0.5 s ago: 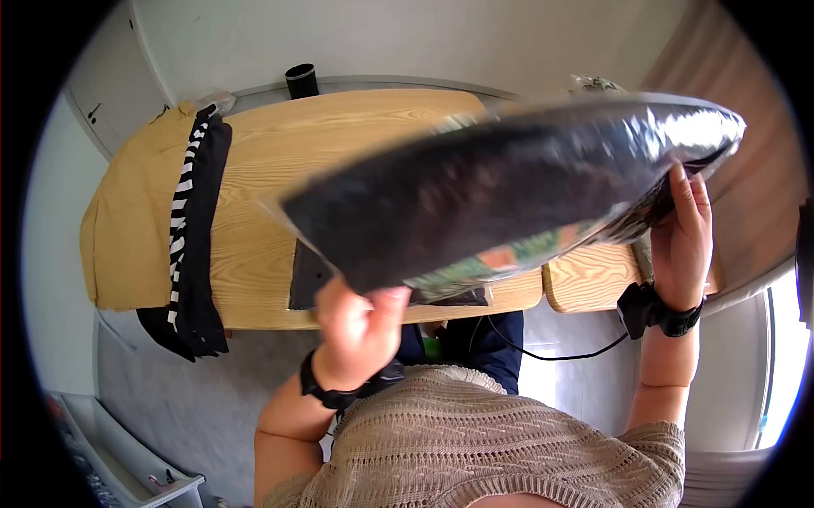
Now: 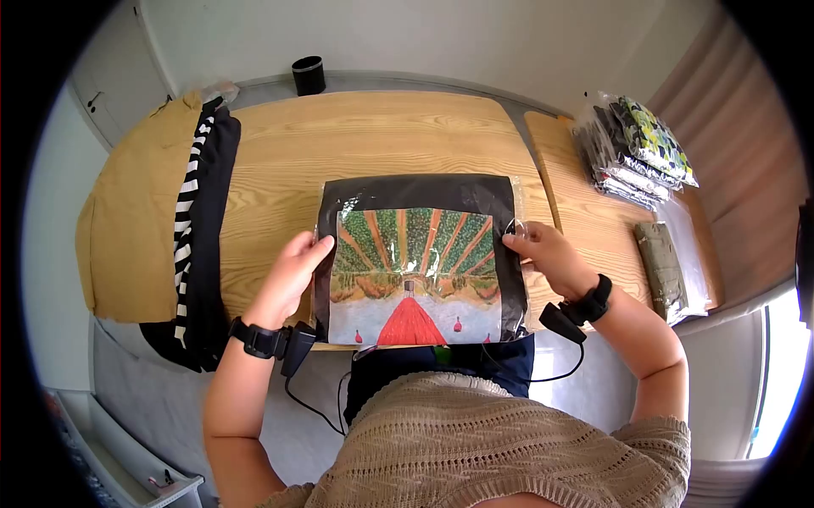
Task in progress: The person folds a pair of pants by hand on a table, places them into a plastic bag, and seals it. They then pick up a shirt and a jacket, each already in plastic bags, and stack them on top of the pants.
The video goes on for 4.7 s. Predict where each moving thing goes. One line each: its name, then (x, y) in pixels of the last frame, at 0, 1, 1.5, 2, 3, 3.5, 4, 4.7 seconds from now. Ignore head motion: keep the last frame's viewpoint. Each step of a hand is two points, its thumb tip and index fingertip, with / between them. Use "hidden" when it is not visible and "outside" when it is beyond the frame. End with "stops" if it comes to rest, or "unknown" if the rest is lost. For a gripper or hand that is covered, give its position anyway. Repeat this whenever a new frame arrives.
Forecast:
bagged black shirt with colorful print: (417, 260) (433, 247) (423, 249) (418, 253) (418, 253) (418, 253) (418, 253) (424, 327)
bagged olive green jacket: (661, 269) (661, 269) (661, 269) (667, 269) (695, 259) (516, 212) (444, 250) (468, 231)
left hand: (329, 236)/(331, 247) (337, 217)/(313, 179) (332, 240)/(326, 219) (261, 275)/(255, 248) (257, 287)/(252, 265) (299, 283)/(313, 267) (315, 264)/(343, 247) (350, 237)/(373, 238)
right hand: (507, 232)/(508, 240) (519, 179)/(523, 146) (505, 189)/(502, 192) (678, 303)/(682, 323) (713, 274)/(711, 266) (646, 195)/(611, 180) (529, 222)/(516, 214) (516, 231)/(491, 236)

